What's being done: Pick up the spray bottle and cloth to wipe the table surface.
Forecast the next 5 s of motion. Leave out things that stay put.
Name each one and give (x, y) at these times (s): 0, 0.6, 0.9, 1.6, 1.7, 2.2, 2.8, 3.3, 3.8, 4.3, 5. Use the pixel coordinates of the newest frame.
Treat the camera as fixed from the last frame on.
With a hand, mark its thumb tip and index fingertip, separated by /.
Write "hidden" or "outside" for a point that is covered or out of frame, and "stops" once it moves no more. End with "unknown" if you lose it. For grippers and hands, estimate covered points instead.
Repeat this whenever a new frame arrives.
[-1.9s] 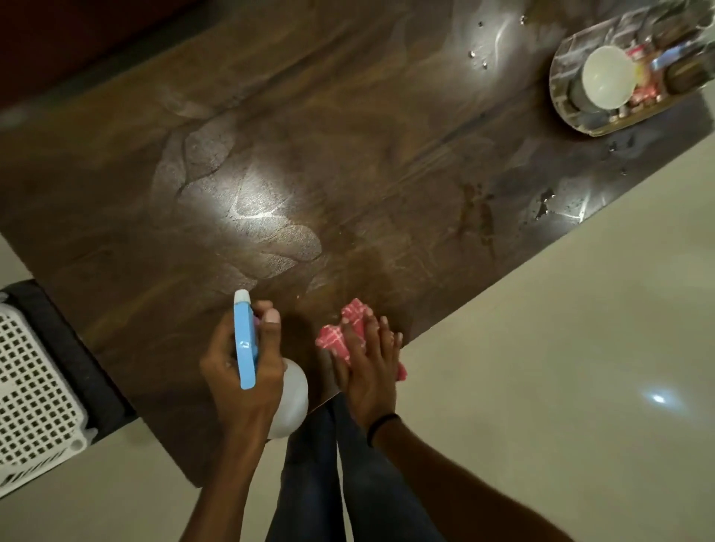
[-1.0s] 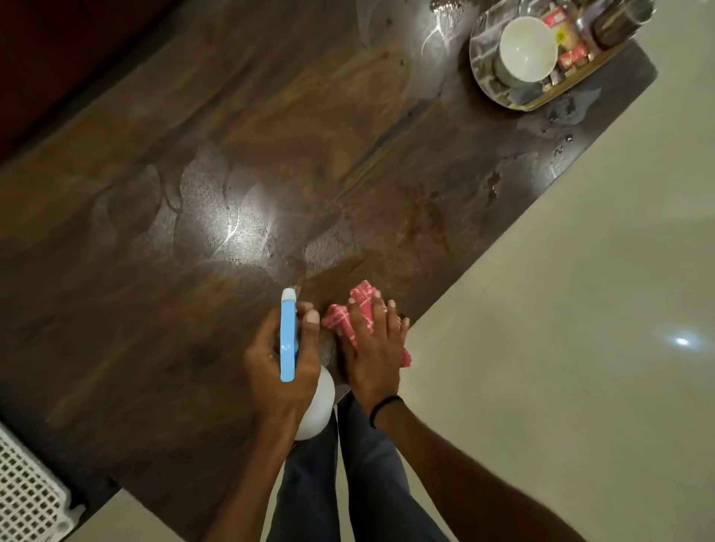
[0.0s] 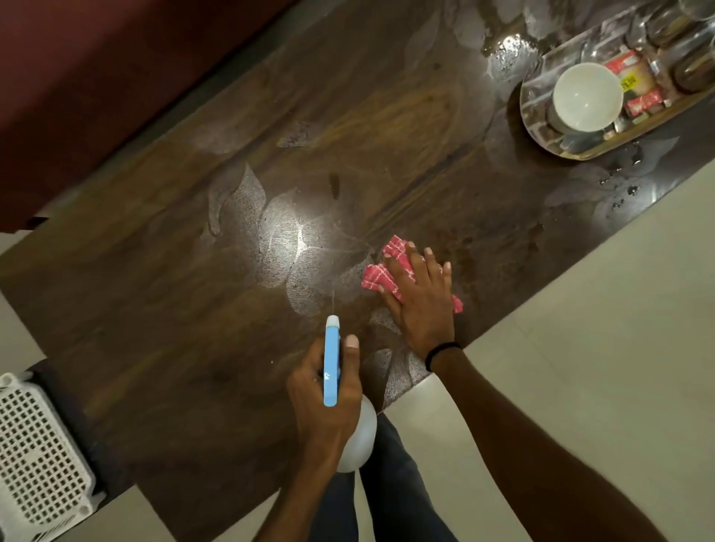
white spray bottle with blue nozzle: (342, 405) (315, 381) (297, 376) (244, 351) (234, 349) (193, 324) (164, 303) (164, 306) (188, 304) (253, 320) (327, 334)
red checkered cloth: (408, 276) (403, 270) (355, 169) (326, 301) (357, 273) (305, 192) (237, 152) (254, 142) (285, 205) (343, 239) (436, 303)
left hand: (352, 341)/(347, 344) (333, 324)/(322, 338) (311, 318)/(304, 329) (250, 289)/(251, 308) (240, 287)/(243, 301) (199, 266)/(203, 277) (165, 250)/(172, 266) (168, 252)/(176, 263) (199, 251)/(194, 259) (259, 260)/(257, 278) (339, 273)/(329, 275)
right hand: (384, 289)/(393, 255) (382, 275)/(405, 244) (329, 166)/(357, 142) (321, 320)/(299, 286) (348, 295)/(333, 258) (294, 198)/(297, 170) (224, 158)/(219, 125) (237, 149)/(233, 115) (274, 221)/(270, 190) (331, 250)/(324, 218) (418, 303)/(443, 275)

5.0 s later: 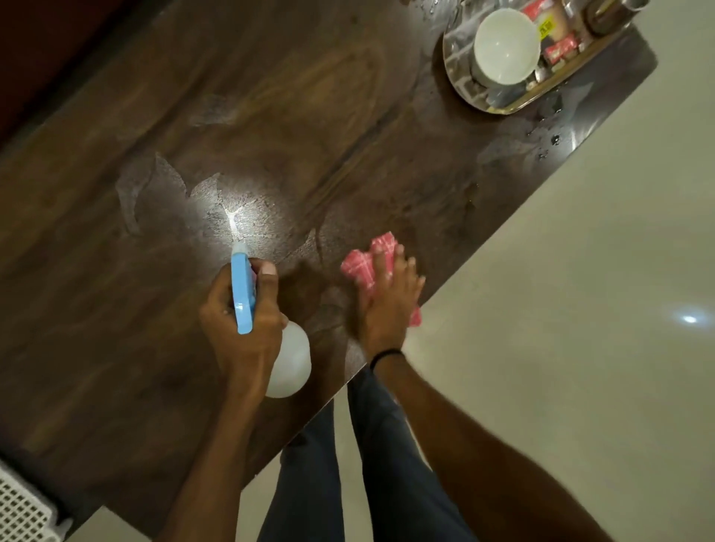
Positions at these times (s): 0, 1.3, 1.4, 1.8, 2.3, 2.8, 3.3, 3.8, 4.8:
white spray bottle with blue nozzle: (266, 331) (334, 316) (326, 316) (281, 314) (222, 295) (235, 253) (241, 200) (238, 180) (232, 162)
red checkered cloth: (382, 275) (383, 278) (359, 266) (340, 247) (311, 204) (312, 132) (286, 80) (233, 78) (211, 71)
left hand: (269, 266)/(259, 270) (340, 256)/(341, 267) (332, 253)/(335, 259) (285, 246)/(282, 262) (230, 224)/(224, 237) (223, 192)/(224, 199) (213, 147)/(222, 164) (210, 123)/(225, 153) (206, 106)/(216, 130)
right hand: (365, 277)/(386, 247) (359, 293)/(378, 251) (340, 286)/(333, 243) (320, 256)/(327, 219) (290, 214)/(298, 179) (293, 146)/(292, 102) (270, 97)/(264, 54) (214, 92)/(204, 51) (199, 89)/(179, 54)

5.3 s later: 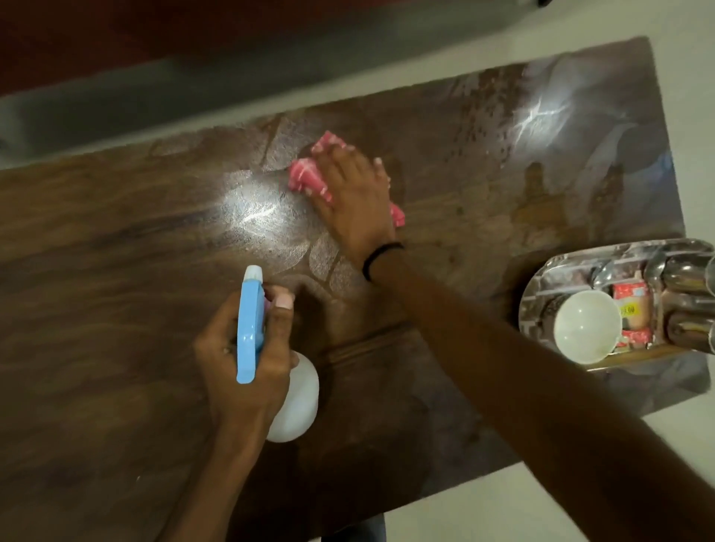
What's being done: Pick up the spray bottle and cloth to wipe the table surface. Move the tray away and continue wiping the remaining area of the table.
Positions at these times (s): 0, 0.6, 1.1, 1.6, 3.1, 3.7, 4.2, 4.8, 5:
white spray bottle with blue nozzle: (273, 368) (293, 405) (315, 439) (360, 459) (433, 335) (409, 165) (376, 186) (374, 191) (374, 191)
red checkered cloth: (338, 181) (400, 277) (403, 356) (429, 394) (463, 298) (452, 192) (461, 208) (460, 216) (460, 216)
left hand: (286, 295)/(284, 304) (321, 340)/(314, 359) (350, 370)/(350, 398) (409, 396)/(420, 424) (501, 289)/(484, 289) (463, 106)/(438, 92) (423, 153)/(396, 110) (473, 268)/(425, 262) (513, 285)/(495, 299)
right hand: (316, 187)/(322, 147) (373, 280)/(400, 248) (378, 366)/(393, 329) (408, 401)/(428, 367) (437, 298)/(461, 263) (425, 194)/(442, 158) (436, 196)/(470, 177) (600, 228)/(584, 220) outside

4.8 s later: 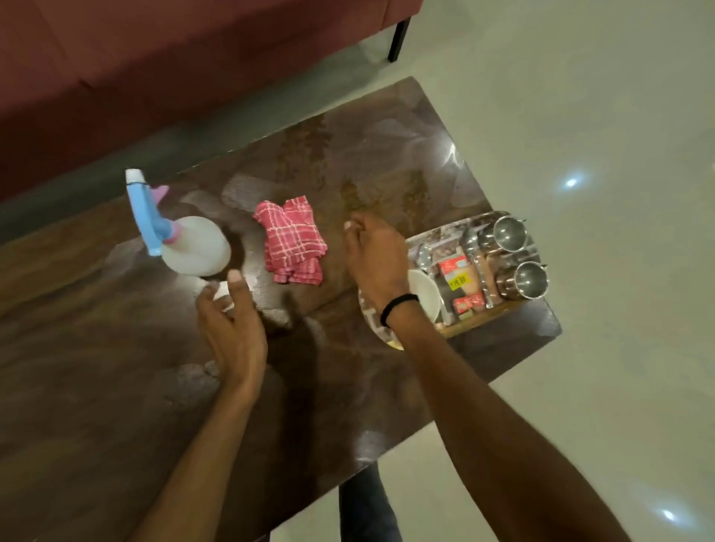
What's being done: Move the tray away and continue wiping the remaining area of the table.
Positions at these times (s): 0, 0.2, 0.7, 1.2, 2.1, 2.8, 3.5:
white spray bottle with blue nozzle: (179, 235) (179, 235) (179, 235) (179, 235) (179, 235) (177, 232) (268, 265)
red checkered cloth: (290, 239) (290, 239) (290, 239) (290, 239) (290, 239) (294, 224) (348, 213)
serving tray with cups, spoons and packets: (454, 279) (454, 279) (450, 279) (406, 310) (231, 437) (241, 428) (241, 428)
left hand: (238, 274)/(228, 280) (319, 282)/(328, 298) (359, 305)/(361, 296) (303, 339)/(307, 332) (116, 509)/(121, 486) (210, 228)/(162, 224) (233, 197)/(241, 222)
right hand: (353, 223)/(352, 219) (503, 204)/(490, 207) (531, 252)/(530, 249) (492, 276)/(490, 277) (330, 373)/(326, 374) (281, 244)/(266, 208) (331, 225)/(322, 202)

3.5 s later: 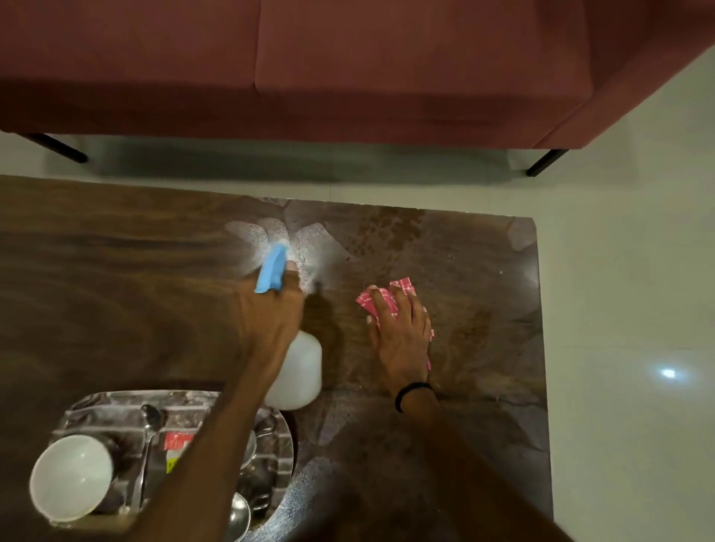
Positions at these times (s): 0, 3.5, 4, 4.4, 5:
white spray bottle with blue nozzle: (286, 335) (411, 397) (395, 424) (388, 462) (387, 505)
red checkered cloth: (397, 315) (514, 270) (508, 322) (478, 338) (476, 382)
left hand: (292, 262)/(286, 286) (433, 335)/(425, 347) (424, 361)/(407, 366) (409, 390)/(414, 412) (431, 440)/(416, 441)
right hand: (373, 319)/(378, 292) (495, 268)/(500, 249) (492, 316)/(504, 294) (459, 334)/(473, 309) (455, 378)/(465, 353)

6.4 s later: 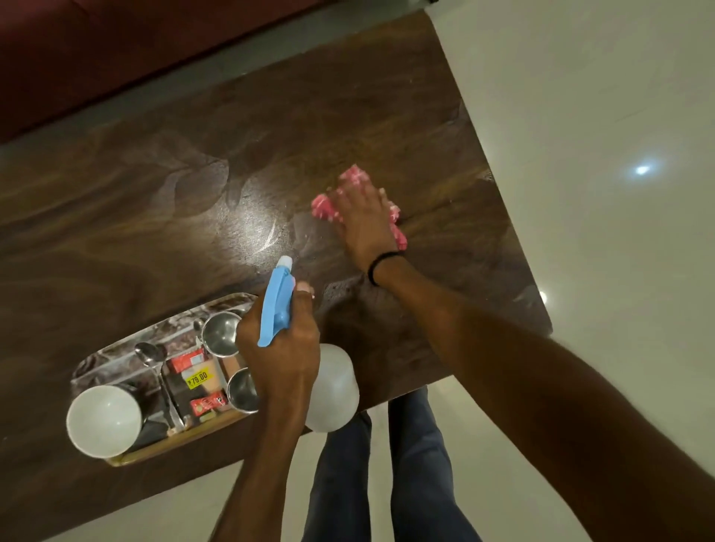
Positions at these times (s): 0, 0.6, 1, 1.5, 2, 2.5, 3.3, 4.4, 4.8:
white spray bottle with blue nozzle: (307, 354) (299, 403) (301, 416) (300, 472) (359, 463) (461, 418) (474, 381) (337, 266) (351, 267)
red checkered cloth: (359, 208) (343, 269) (350, 314) (369, 335) (412, 311) (466, 301) (502, 244) (453, 281) (465, 269)
left hand: (299, 283)/(292, 295) (286, 338)/(279, 343) (276, 348)/(261, 353) (267, 405)/(255, 409) (335, 395)/(328, 391) (459, 348)/(438, 350) (476, 316)/(457, 332) (334, 220)/(326, 214) (361, 233)/(348, 228)
right hand: (341, 214)/(332, 184) (333, 292)/(313, 269) (342, 336)/(319, 315) (362, 358)/(337, 338) (399, 327)/(384, 304) (448, 317)/(440, 289) (478, 247)/(482, 220) (432, 300)/(425, 271) (439, 268)/(453, 246)

